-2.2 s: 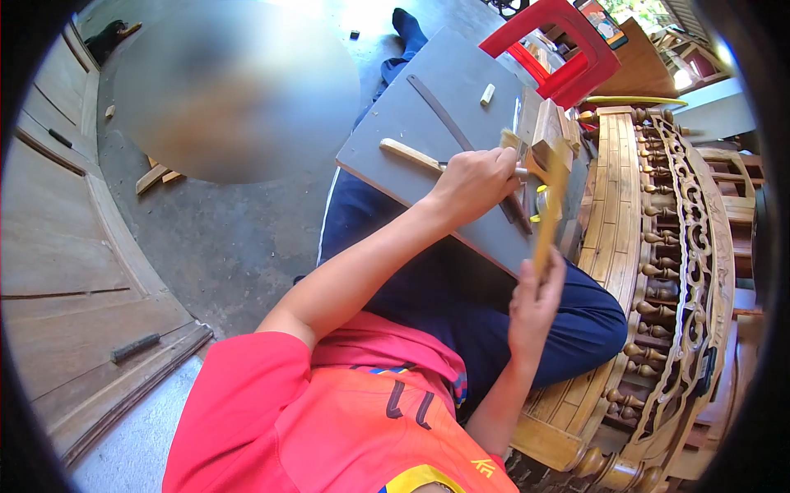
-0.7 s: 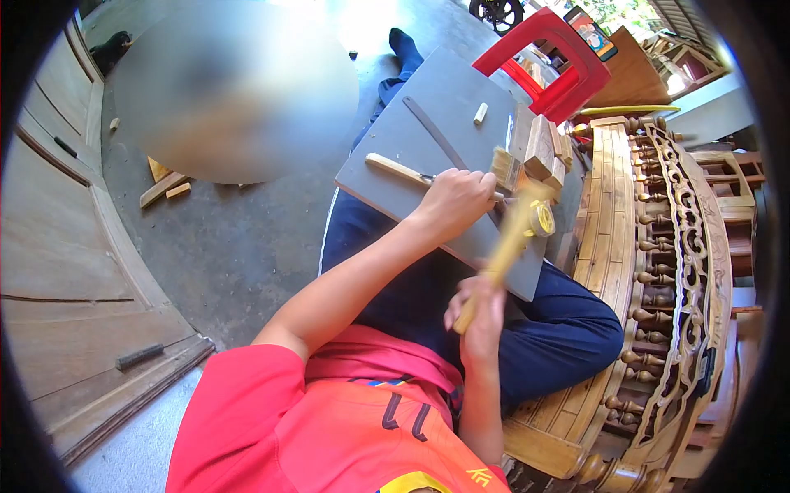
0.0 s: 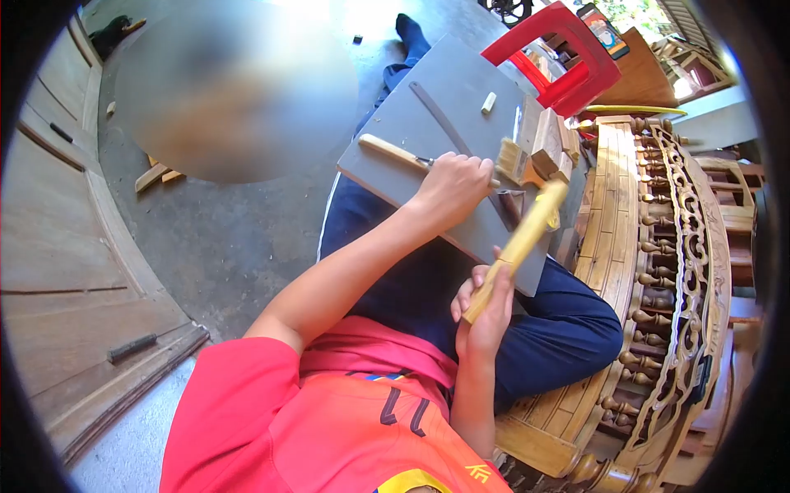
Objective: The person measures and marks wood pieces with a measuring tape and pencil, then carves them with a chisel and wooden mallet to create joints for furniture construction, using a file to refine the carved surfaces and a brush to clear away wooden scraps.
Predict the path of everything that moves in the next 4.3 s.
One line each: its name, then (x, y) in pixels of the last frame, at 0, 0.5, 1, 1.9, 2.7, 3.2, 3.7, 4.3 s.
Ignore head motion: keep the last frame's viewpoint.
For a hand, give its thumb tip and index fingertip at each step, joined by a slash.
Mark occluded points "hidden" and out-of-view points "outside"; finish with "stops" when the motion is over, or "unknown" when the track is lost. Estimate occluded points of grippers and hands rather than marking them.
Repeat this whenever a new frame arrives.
flat yellow wooden stick mallet: (518, 249) (518, 250) (480, 239) (556, 261) (477, 243) (510, 252) (483, 240) (518, 211)
metal chisel: (459, 173) (450, 168) (440, 164) (456, 168) (450, 166) (453, 168) (450, 166) (439, 145)
pale wooden workpiece strip: (396, 153) (396, 153) (396, 153) (396, 153) (396, 153) (396, 153) (396, 153) (438, 157)
left hand: (485, 189)/(477, 178) (474, 181)/(467, 176) (468, 172)/(462, 168) (494, 175)/(480, 172) (483, 180)/(478, 173) (488, 179)/(479, 175) (485, 180)/(477, 176) (484, 152)/(467, 148)
right hand: (511, 268)/(495, 249) (512, 263)/(496, 246) (480, 260)/(459, 250) (528, 278)/(524, 255) (465, 273)/(459, 257) (493, 274)/(484, 252) (461, 276)/(466, 256) (507, 241)/(510, 228)

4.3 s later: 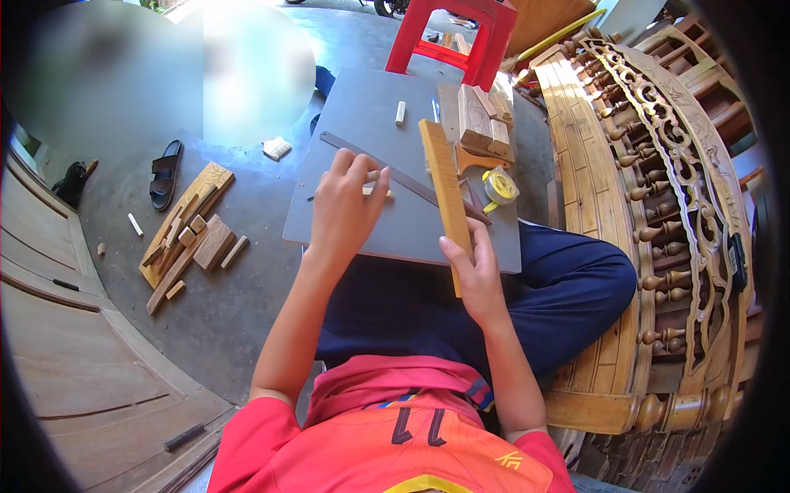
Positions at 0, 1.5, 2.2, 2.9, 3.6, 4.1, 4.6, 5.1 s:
flat yellow wooden stick mallet: (448, 205) (404, 178) stops
pale wooden workpiece strip: (363, 191) (365, 193) (375, 195) stops
left hand: (387, 171)/(372, 175) (378, 188)/(369, 189) (379, 183)/(366, 187) (383, 185)/(371, 189) stops
right hand: (445, 239)/(452, 223) (409, 220)/(417, 200) stops

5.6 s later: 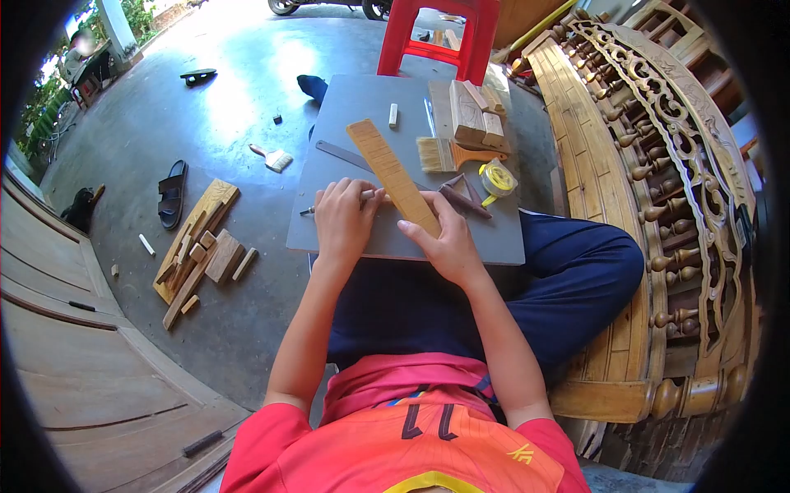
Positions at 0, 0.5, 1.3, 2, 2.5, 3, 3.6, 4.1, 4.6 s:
flat yellow wooden stick mallet: (394, 179) (395, 178) (397, 177) (398, 177) (397, 176) (398, 176) (411, 169) (446, 170) (445, 170)
metal chisel: (339, 202) (318, 197) (324, 211) (346, 224) (342, 226) (350, 217) (386, 227) (406, 220) (394, 208)
pale wooden workpiece strip: (374, 198) (369, 198) (371, 198) (375, 205) (373, 208) (382, 216) (364, 212) stops
left hand: (379, 191)/(370, 193) (354, 174)/(345, 180) (364, 205)/(359, 193) (373, 220)/(383, 201) (376, 226)/(380, 211) (386, 213)/(383, 190) (411, 231)/(401, 224) (434, 231)/(418, 222) (422, 216)/(406, 211)
right hand: (403, 223)/(413, 200) (404, 224)/(415, 201) (404, 220)/(414, 199) (406, 222)/(415, 199) (406, 222)/(415, 199) (407, 222)/(415, 200) (420, 211)/(423, 192) (451, 193)/(440, 181) unknown

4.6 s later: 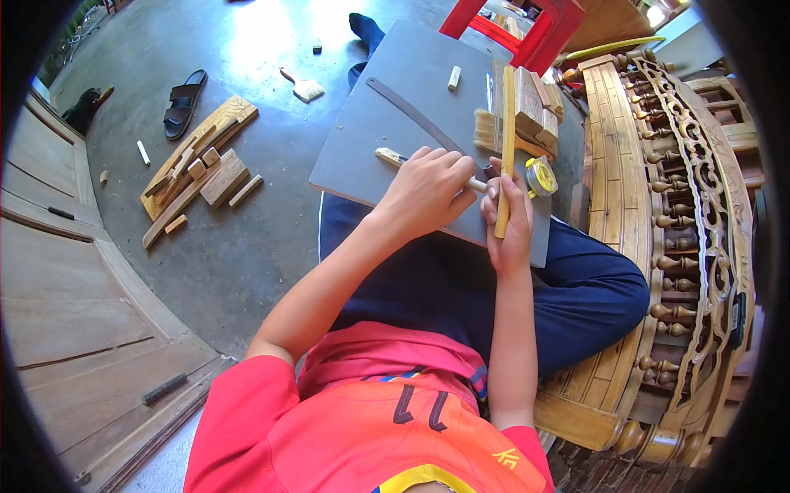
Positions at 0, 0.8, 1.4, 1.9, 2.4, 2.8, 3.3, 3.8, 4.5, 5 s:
flat yellow wooden stick mallet: (507, 152) (506, 151) (508, 150) (508, 152) (515, 153) (515, 153) (543, 157) (581, 203) (538, 228) (493, 232)
metal chisel: (444, 173) (420, 166) (438, 178) (459, 184) (460, 179) (459, 177) (457, 173) (450, 164) stops
left hand: (471, 191)/(458, 180) (442, 184)/(433, 170) (460, 194)/(453, 181) (488, 200)/(479, 190) (492, 193)/(480, 186) (489, 188)/(475, 183) (490, 177)/(473, 173) (487, 168)/(471, 162) (481, 171)/(467, 165) (478, 175)/(463, 170)

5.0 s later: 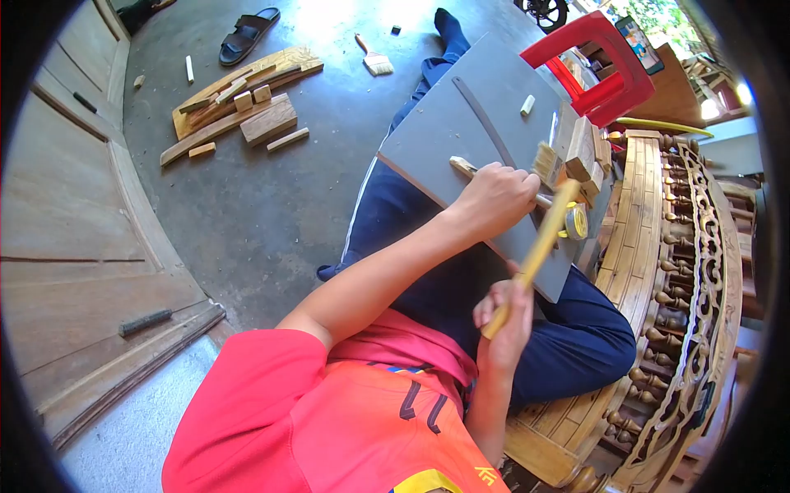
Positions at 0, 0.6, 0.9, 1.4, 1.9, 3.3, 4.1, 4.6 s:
flat yellow wooden stick mallet: (535, 259) (542, 261) (536, 261) (540, 274) (556, 270) (530, 257) (525, 247) (524, 245)
metal chisel: (509, 186) (503, 184) (502, 183) (498, 181) (498, 181) (496, 180) (459, 107) (439, 154)
left hand: (533, 203)/(522, 194) (523, 200)/(514, 194) (521, 197)/(513, 192) (519, 197)/(511, 191) (519, 199)/(510, 192) (525, 192)/(513, 188) (488, 113)/(483, 116) (468, 186)/(451, 162)
right hand: (528, 283)/(519, 262) (537, 287)/(518, 263) (532, 285)/(512, 261) (529, 283)/(514, 262) (548, 286)/(534, 263) (519, 285)/(504, 268) (512, 279)/(509, 268) (512, 276)/(509, 265)

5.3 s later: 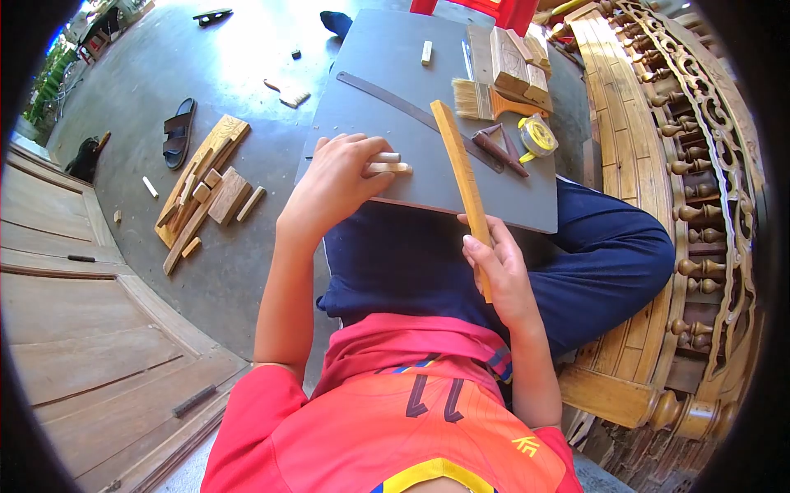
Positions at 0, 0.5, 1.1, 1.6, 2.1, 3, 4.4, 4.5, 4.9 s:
flat yellow wooden stick mallet: (469, 197) (524, 183) (529, 186) (525, 186) (543, 173) (524, 197) (531, 206) (522, 205) (517, 203)
metal chisel: (353, 158) (443, 153) (447, 152) (446, 152) (439, 146) (439, 149) (436, 156) (435, 157) (421, 150)
left hand: (386, 176)/(386, 159) (472, 157)/(461, 148) (478, 152)/(465, 148) (476, 152)/(463, 148) (469, 142)/(452, 141) (473, 149)/(452, 142) (465, 159)/(451, 155) (467, 161)/(453, 156) (447, 153)/(439, 147)
right hand: (466, 239)/(462, 227) (522, 212)/(507, 190) (534, 215)/(514, 194) (529, 214)/(509, 193) (538, 211)/(533, 181) (509, 225)/(510, 194) (530, 229)/(504, 211) (523, 231)/(498, 214) (513, 236)/(495, 216)

